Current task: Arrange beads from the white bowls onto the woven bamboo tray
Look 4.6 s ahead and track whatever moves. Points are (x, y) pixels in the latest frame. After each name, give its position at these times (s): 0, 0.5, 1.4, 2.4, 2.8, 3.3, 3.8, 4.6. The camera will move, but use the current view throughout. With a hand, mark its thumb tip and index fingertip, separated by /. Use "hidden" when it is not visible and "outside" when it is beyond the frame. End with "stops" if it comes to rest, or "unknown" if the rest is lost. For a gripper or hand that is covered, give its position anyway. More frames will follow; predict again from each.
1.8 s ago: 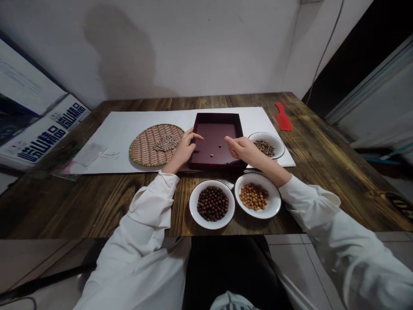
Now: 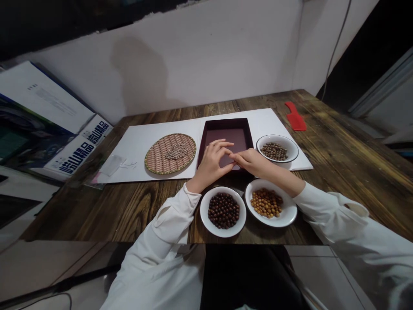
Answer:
left hand: (233, 162)/(232, 158) (231, 162)/(233, 158) (166, 155)/(166, 156) (169, 160)/(169, 160) (170, 160)/(169, 160) (178, 155)/(176, 156) (222, 154)/(221, 153) (236, 166)/(238, 158)
right hand: (228, 155)/(241, 167) (229, 154)/(241, 167) (230, 154)/(245, 166) (230, 154)/(245, 165) (229, 154)/(245, 166) (231, 152)/(246, 165) (238, 139)/(249, 161) (239, 140)/(255, 154)

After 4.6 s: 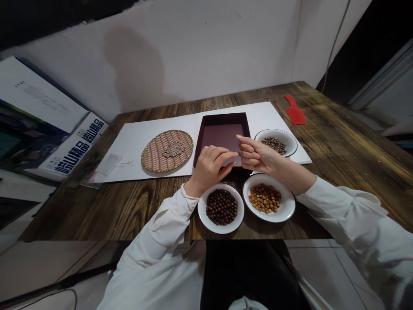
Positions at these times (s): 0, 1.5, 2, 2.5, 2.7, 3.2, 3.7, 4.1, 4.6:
left hand: (233, 162)/(235, 154) (236, 171)/(238, 165) (238, 170)/(238, 164) (240, 166)/(238, 164) (241, 166)/(238, 165) (236, 196)/(235, 198) (233, 207)/(233, 211) (231, 208)/(234, 213) (236, 197)/(239, 201)
right hand: (237, 135)/(253, 149) (227, 160)/(237, 169) (225, 163)/(240, 170) (227, 164)/(238, 169) (225, 164)/(238, 171) (223, 155)/(243, 168) stops

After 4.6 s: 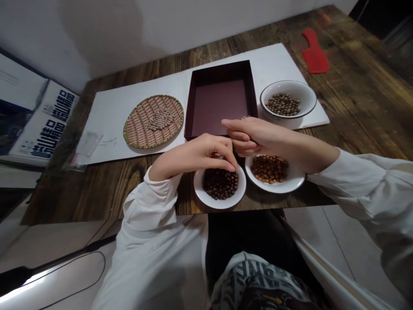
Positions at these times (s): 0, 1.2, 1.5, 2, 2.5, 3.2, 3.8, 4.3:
left hand: (238, 170)/(241, 174) (229, 123)/(236, 120) (228, 123)/(234, 122) (229, 123)/(234, 123) (228, 126)/(236, 122) (239, 147)/(253, 139) (240, 148)/(258, 142) (240, 147)/(255, 139)
right hand: (221, 122)/(244, 134) (226, 120)/(243, 129) (224, 120)/(241, 130) (223, 118)/(241, 130) (225, 123)/(243, 132) (227, 121)/(248, 137) (228, 118)/(253, 130) (228, 118)/(252, 130)

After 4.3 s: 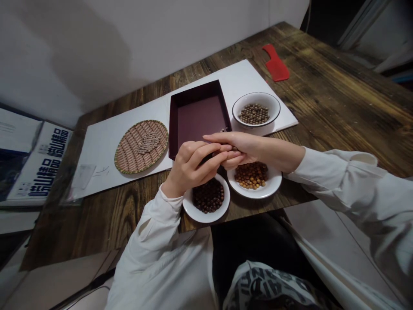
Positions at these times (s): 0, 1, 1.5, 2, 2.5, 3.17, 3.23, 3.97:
left hand: (217, 161)/(227, 153) (219, 165)/(228, 155) (218, 165)/(228, 156) (219, 166)/(225, 154) (220, 164)/(228, 153) (228, 173)/(239, 158) (227, 171)/(238, 158) (224, 168)/(237, 157)
right hand: (203, 137)/(225, 145) (202, 137)/(223, 146) (201, 137)/(225, 146) (202, 136)/(223, 147) (203, 135)/(224, 146) (206, 136)/(210, 149) (208, 133)/(216, 146) (209, 131)/(218, 144)

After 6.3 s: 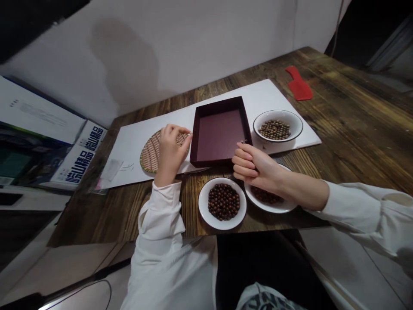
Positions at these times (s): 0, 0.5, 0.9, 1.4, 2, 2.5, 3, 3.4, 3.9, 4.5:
left hand: (191, 135)/(189, 135) (178, 143)/(179, 144) (178, 140)/(178, 141) (176, 136)/(176, 136) (197, 136)/(199, 132) (235, 167)/(243, 161) (241, 185)/(250, 178) (239, 180)/(251, 178) (238, 179)/(251, 175) (242, 185)/(253, 179)
right hand: (235, 146)/(253, 158) (235, 146)/(253, 159) (234, 146)/(253, 159) (235, 146)/(253, 159) (236, 145)/(254, 158) (239, 140)/(253, 156) (241, 134)/(255, 153) (239, 135)/(255, 153) (236, 139)/(253, 154) (234, 139)/(253, 155)

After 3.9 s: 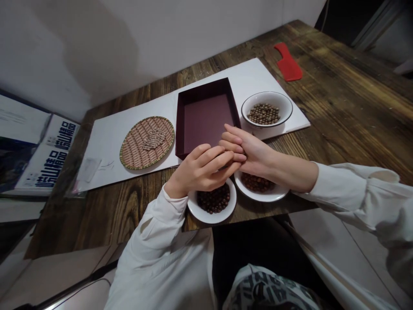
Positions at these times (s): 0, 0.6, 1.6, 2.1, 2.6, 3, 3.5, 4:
handful of mixed wooden beads: hidden hidden hidden (246, 161) (245, 158) (244, 156) stops
left hand: (227, 170)/(241, 164) (231, 175)/(243, 169) (235, 173)/(242, 165) (236, 178)/(244, 165) (236, 180)/(242, 166) (234, 177)/(241, 163) (231, 171)/(241, 162) (232, 173)/(239, 161)

